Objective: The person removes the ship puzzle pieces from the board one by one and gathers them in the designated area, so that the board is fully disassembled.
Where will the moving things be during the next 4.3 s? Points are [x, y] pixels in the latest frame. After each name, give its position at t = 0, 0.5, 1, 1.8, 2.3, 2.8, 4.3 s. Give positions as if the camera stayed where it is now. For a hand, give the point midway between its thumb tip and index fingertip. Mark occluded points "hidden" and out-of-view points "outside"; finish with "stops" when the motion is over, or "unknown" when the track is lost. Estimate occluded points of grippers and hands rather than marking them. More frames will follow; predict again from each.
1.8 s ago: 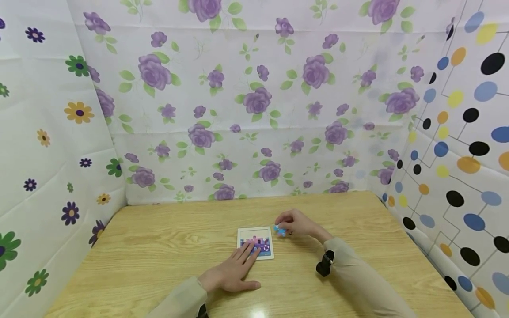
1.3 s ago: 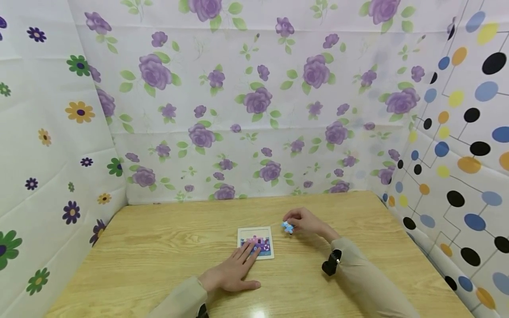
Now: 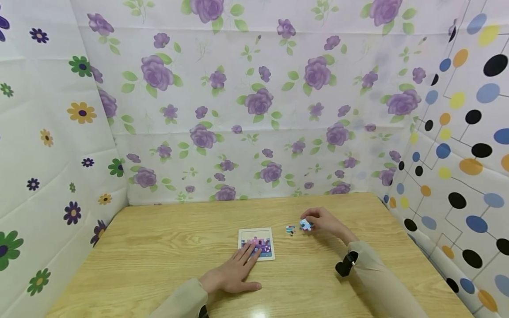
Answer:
light blue puzzle piece: [305, 225] [311, 223] [319, 222] [322, 225] [323, 225] [322, 226] hidden
right hand: [299, 216] [306, 214] [312, 213] [316, 219] [317, 220] [317, 221] [290, 210]

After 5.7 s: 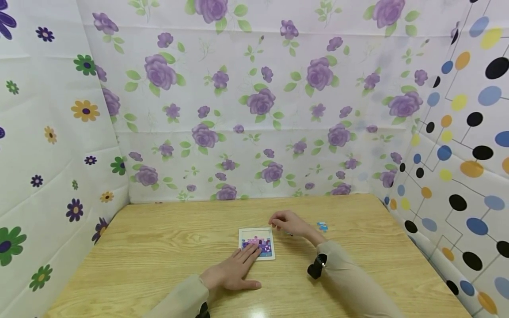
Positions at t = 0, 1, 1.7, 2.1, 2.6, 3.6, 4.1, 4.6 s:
right hand: [267, 220] [253, 224] [244, 228] [241, 231] [242, 232] stops

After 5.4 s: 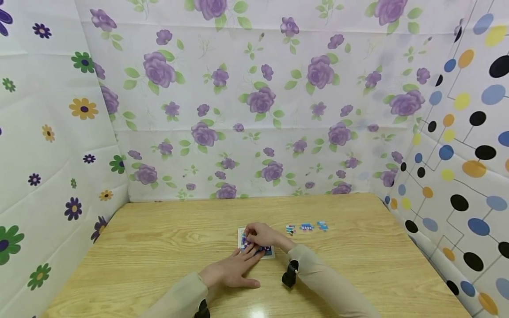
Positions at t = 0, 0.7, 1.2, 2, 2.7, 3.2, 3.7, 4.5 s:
purple and blue puzzle piece: [247, 240] [248, 239] [253, 239] [259, 238] [267, 237] [271, 239] [276, 239] [283, 241]
right hand: [244, 235] [243, 231] [248, 231] [254, 231] [263, 230] [266, 231] [270, 232] [277, 233]

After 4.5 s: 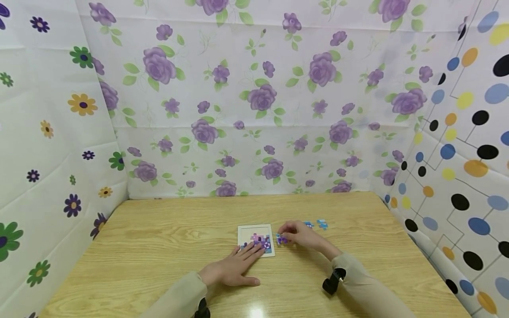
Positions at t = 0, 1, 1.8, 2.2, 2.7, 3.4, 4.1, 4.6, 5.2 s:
purple and blue puzzle piece: [283, 239] [290, 242] [294, 244] stops
right hand: [277, 232] [284, 236] [291, 236] [291, 236] [291, 235] [292, 234] [284, 226] [278, 226] [268, 226]

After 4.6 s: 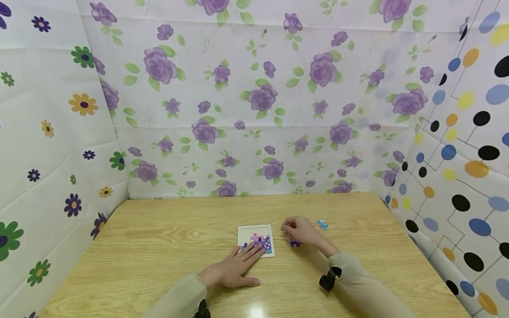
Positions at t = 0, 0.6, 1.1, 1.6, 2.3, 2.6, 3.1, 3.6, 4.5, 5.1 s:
right hand: [278, 226] [268, 226] [261, 226] [256, 226] [251, 230] [250, 230] [250, 235] stops

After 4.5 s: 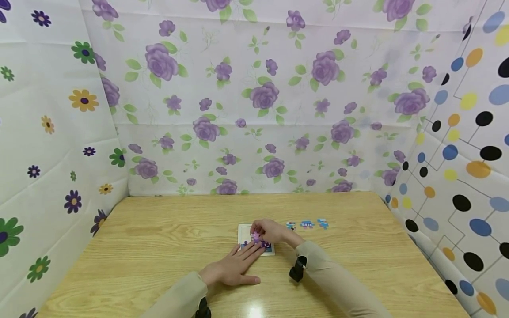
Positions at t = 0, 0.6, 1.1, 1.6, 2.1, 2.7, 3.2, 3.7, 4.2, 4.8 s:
right hand: [253, 234] [253, 234] [253, 233] [253, 233] [254, 233] [256, 233] [252, 232] [252, 229] [255, 225] [257, 222]

